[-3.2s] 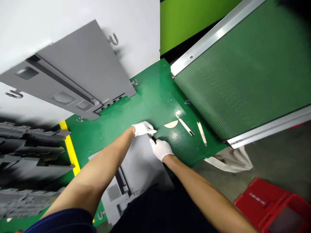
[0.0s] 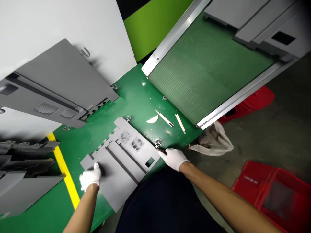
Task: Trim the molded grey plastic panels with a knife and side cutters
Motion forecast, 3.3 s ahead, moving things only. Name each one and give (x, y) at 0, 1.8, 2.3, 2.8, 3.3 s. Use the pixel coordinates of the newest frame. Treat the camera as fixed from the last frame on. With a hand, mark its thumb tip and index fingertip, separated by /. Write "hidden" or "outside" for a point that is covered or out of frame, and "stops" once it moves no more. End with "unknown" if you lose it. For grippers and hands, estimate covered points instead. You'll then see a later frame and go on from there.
side cutters with red and black handles: (161, 150) (177, 159) (136, 128) (133, 124) (133, 123)
right hand: (160, 152)/(166, 156) (175, 162)/(175, 167) (134, 129)/(139, 133) (130, 125)/(137, 130) (131, 125)/(138, 130)

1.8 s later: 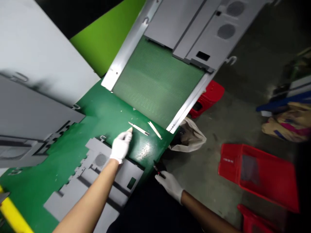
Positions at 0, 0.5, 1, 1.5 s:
side cutters with red and black handles: (158, 171) (111, 149) (108, 145) (108, 144)
right hand: (157, 175)/(159, 180) (108, 151)/(116, 153) (103, 147)/(114, 150) (104, 147)/(115, 150)

